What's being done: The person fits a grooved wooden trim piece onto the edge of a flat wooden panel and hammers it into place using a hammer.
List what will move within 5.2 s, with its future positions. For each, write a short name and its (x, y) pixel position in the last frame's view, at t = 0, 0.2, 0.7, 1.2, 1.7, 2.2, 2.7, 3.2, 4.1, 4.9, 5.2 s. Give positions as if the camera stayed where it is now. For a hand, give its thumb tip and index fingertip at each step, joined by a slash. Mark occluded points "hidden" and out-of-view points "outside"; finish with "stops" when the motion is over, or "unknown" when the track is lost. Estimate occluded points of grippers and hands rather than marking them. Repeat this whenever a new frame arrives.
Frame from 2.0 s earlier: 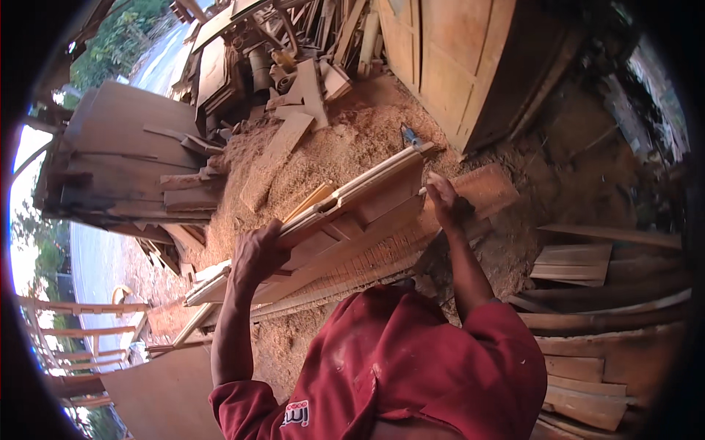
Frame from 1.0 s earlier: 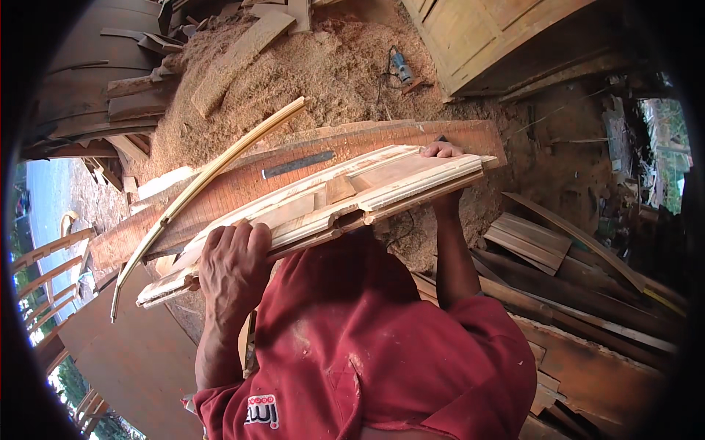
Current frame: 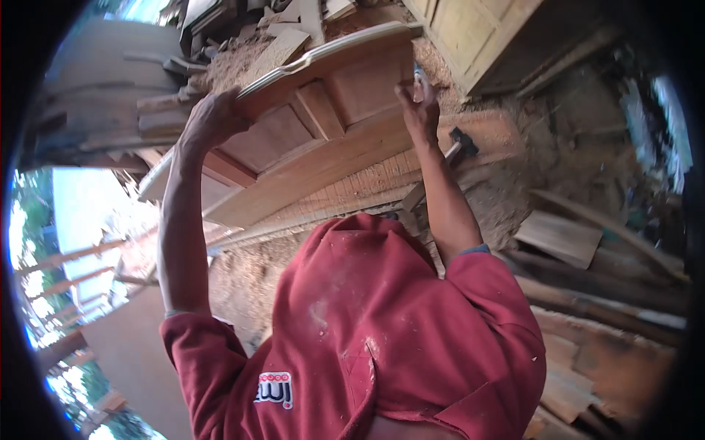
wooden door frame with wide board and short uprights: (314, 170) (327, 160) (331, 158) (323, 155) (334, 160) (353, 162) (348, 176) (320, 186) (320, 183) (324, 183) (321, 191)
grooved wooden trim rail with notches: (281, 79) (266, 78) (257, 62) (248, 57) (246, 73) (275, 94) (291, 128) (284, 165) (295, 153) (293, 152) (292, 158)
hammer with wooden handle: (449, 157) (449, 157) (449, 157) (449, 157) (433, 170) (461, 157) (447, 116) (460, 125) (471, 154) (459, 171) (453, 163)
small raised wooden panel: (209, 192) (204, 187) (209, 177) (207, 181) (212, 192) (220, 204) (230, 219) hidden hidden hidden hidden
small raised wooden panel: (264, 139) (268, 135) (265, 126) (259, 125) (263, 139) (280, 156) (294, 172) (295, 187) stops
small raised wooden panel: (367, 87) (362, 83) (359, 75) (355, 72) (361, 85) (392, 99) (404, 115) (395, 134) (395, 135) (386, 139) (385, 141)
left hand: (245, 123)/(239, 103) (240, 118)/(234, 99) (234, 106)/(223, 91) (226, 105)/(216, 86) (226, 124)/(212, 101) (238, 147)/(218, 129) (253, 170)/(231, 162) (264, 188)/(252, 181) (262, 178)/(253, 168) (259, 184)/(248, 176) (263, 191)/(251, 174)
right hand: (397, 87)/(418, 75) (402, 140)/(420, 125) (387, 232)/(391, 224) (369, 235)/(374, 229) (434, 161)/(461, 157) (451, 159)/(458, 154) (442, 127)/(454, 115) (459, 132)/(463, 115) (464, 151)/(474, 149) (474, 106)/(499, 92) (438, 166)/(463, 162)

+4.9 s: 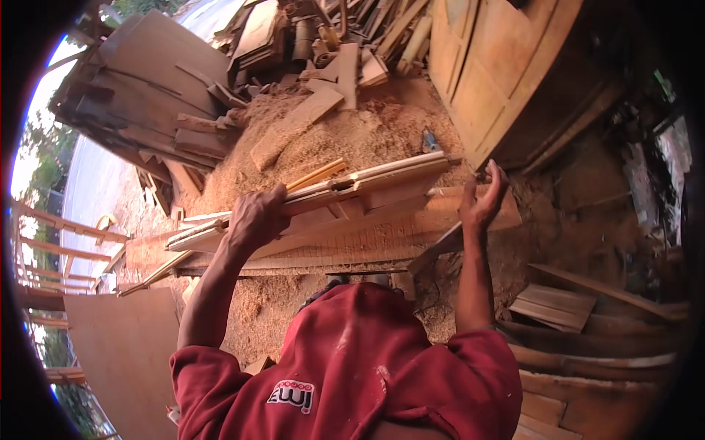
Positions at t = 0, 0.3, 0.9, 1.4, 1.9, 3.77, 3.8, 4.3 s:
wooden door frame with wide board and short uprights: (339, 223) (337, 229) (352, 224) (352, 225) (320, 228) (280, 245) (280, 245) (270, 240)
grooved wooden trim rail with notches: (319, 194) (318, 199) (317, 196) (316, 193) (319, 160) (244, 240) stops
small raised wooden panel: hidden hidden hidden hidden (233, 247) (206, 241) (206, 241) (182, 243)
small raised wooden panel: (313, 219) (311, 222) (317, 219) (313, 218) (296, 223) (282, 240) (282, 240) (287, 237)
small raised wooden panel: (394, 195) (393, 196) (402, 193) (400, 191) (396, 194) (344, 203) stops
left hand: (284, 215)/(277, 206) (287, 221)/(280, 204) (285, 212)/(279, 208) (283, 210)/(274, 205) (266, 189)/(255, 180) (202, 245)/(198, 235) (196, 241)/(191, 233) (226, 246)/(218, 244)
right hand: (471, 175)/(493, 163) (440, 232)/(463, 230) (446, 248)/(448, 243) (439, 236)/(443, 219) (450, 226)/(464, 227) (279, 238)/(277, 222) (276, 238)/(277, 223) (276, 227)/(275, 227)

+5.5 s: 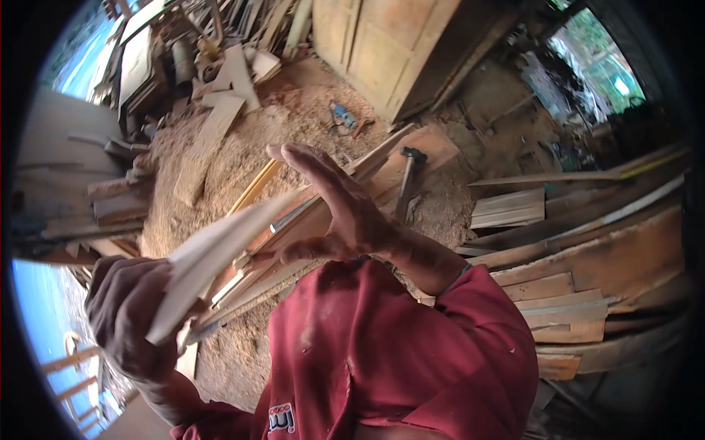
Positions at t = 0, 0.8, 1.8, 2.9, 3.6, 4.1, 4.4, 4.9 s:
small raised wooden panel: (215, 255) (447, 156) (438, 143) stops
small raised wooden panel: (275, 244) (275, 244) (292, 230) (445, 163) (431, 147) stops
small raised wooden panel: (369, 163) (369, 163) (387, 150) (368, 165) (368, 165) (294, 210) (294, 216) (297, 199)
left hand: (200, 300)/(163, 266) (233, 269)/(215, 215) (335, 200)/(322, 201) (326, 201)/(306, 206) (270, 265)/(205, 248) (272, 243)/(258, 236) (274, 246)/(260, 243) (275, 250)/(257, 243)
right hand: (285, 259)/(287, 142) (453, 172)/(450, 172) (365, 164)/(369, 157) (457, 164)/(454, 166) (319, 218)/(294, 188) (307, 213)/(309, 197) (309, 220)/(308, 207) (312, 200)/(314, 186)

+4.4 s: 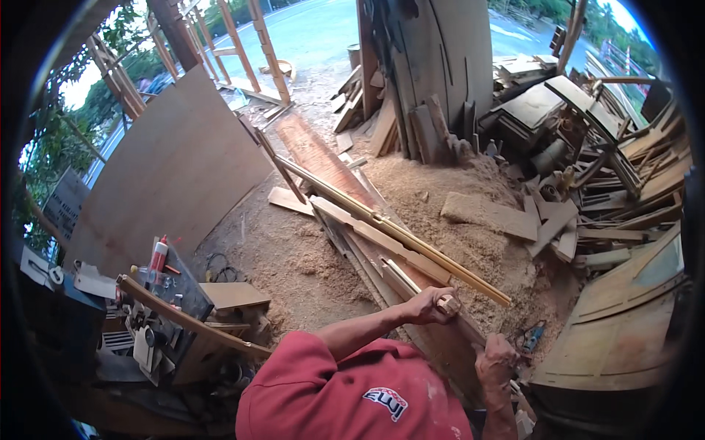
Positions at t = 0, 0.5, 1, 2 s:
small raised wooden panel: (474, 332) (500, 340) (553, 422) outside
left hand: (453, 321)/(455, 308) (447, 321)/(451, 304) (445, 319)/(454, 273) outside
right hand: (476, 348)/(489, 346) (508, 356)/(521, 357) outside outside

